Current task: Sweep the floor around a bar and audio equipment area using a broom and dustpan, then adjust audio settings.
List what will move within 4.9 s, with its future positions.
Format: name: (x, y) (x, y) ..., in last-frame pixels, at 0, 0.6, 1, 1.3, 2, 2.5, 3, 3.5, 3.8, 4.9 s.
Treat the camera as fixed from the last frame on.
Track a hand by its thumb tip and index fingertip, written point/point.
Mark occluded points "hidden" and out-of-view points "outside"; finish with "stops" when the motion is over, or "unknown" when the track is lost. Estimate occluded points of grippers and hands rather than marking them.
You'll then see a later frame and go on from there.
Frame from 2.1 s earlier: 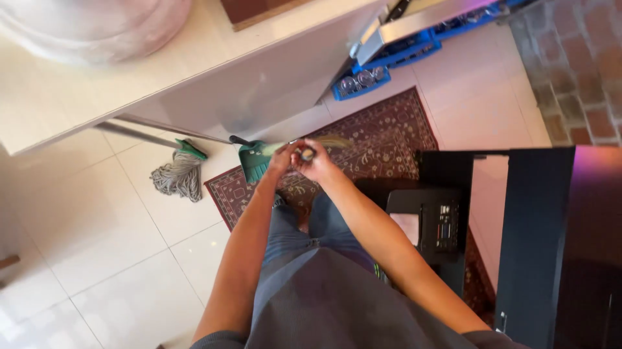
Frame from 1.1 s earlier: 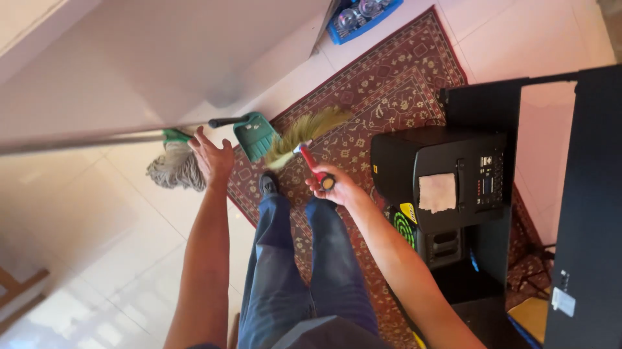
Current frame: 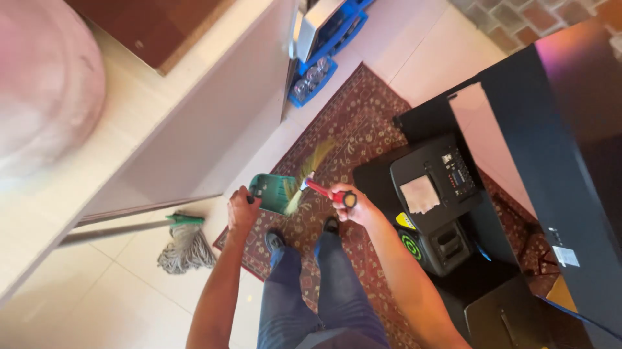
red-handled grass broom: (307, 182) (414, 96) (478, 33) outside outside outside outside outside outside outside
green long-handled dustpan: (271, 192) (335, 155) (361, 103) (379, 78) (403, 22) outside outside outside outside (455, 17)
left hand: (256, 197)/(248, 196) (324, 141)/(319, 147) (362, 110)/(364, 108) (384, 88)/(389, 83) (428, 15)/(425, 18) outside outside outside outside outside
right hand: (336, 188)/(334, 196) (447, 137)/(439, 145) (492, 78)/(482, 85) (510, 32)/(503, 40) outside outside outside outside outside outside

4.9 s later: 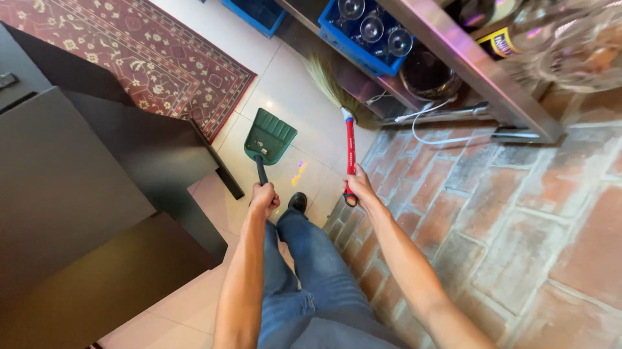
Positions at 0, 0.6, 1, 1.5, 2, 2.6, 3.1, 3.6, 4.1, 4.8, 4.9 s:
red-handled grass broom: (349, 119) (334, 112) (308, 148) (283, 93) (315, 149) (333, 139) (308, 156) (282, 191) (315, 136) (266, 200) (270, 198)
green long-handled dustpan: (268, 139) (254, 130) (246, 150) (241, 145) (254, 152) (275, 169) (277, 175) (265, 184) (260, 180) (247, 193) (250, 191)
left hand: (270, 187)/(269, 185) (266, 180)/(257, 176) (263, 194)/(252, 191) (259, 192)/(246, 188) (261, 195)/(250, 187) (268, 197)/(269, 197) (272, 193)/(274, 192) (278, 191)/(279, 188) (262, 197)/(263, 193) (260, 200)/(263, 197) (260, 202)/(261, 200)
right hand: (344, 178)/(348, 163) (332, 150)/(332, 144) (322, 198)/(322, 188) (313, 160)/(316, 137) (335, 198)/(334, 180) (339, 174)/(339, 168) (318, 201)/(321, 191) (313, 247)/(313, 233) (326, 202)/(333, 187) (308, 253)/(305, 240) (315, 261)/(314, 248)

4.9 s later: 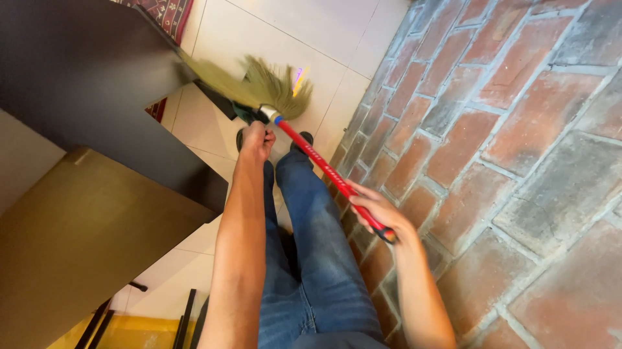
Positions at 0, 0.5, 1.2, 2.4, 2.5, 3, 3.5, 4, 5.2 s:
red-handled grass broom: (278, 120) (308, 26) (270, 134) (282, 101) (273, 112) (267, 150) (270, 104) (257, 157) (299, 153)
green long-handled dustpan: (247, 112) (269, 111) (255, 133) (264, 131) (264, 132) (262, 130) (261, 139) (256, 135) (259, 144)
left hand: (263, 126)/(265, 123) (271, 162)/(270, 161) (270, 158)/(271, 157) (272, 169)/(274, 170) (273, 167)/(275, 167) (276, 160)/(277, 160) (266, 165)/(265, 166) (268, 169)/(268, 169) (260, 183)/(260, 183)
right hand: (352, 201)/(347, 181) (355, 142)/(359, 113) (311, 175)/(306, 163) (294, 135)/(299, 131) (303, 143)/(304, 140) (361, 182)/(359, 179) (312, 137)/(311, 131) (355, 195)/(353, 191) (372, 185)/(372, 180)

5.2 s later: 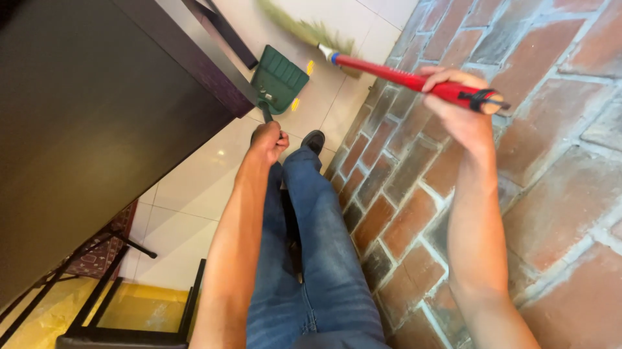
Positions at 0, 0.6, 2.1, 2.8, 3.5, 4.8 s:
red-handled grass broom: (335, 58) (317, 70) (311, 135) (336, 52) (323, 145) outside
green long-handled dustpan: (278, 82) (275, 90) (264, 117) (268, 115) (275, 123) outside
left hand: (278, 129)/(278, 129) (268, 119)/(269, 117) (284, 144)/(285, 144) (272, 141)/(273, 139) (278, 156)/(277, 154) (328, 34)/(304, 26)
right hand: (425, 98)/(427, 88) (326, 112)/(329, 108) (341, 180)/(340, 173) (333, 109)/(328, 102) (366, 197)/(360, 180) outside

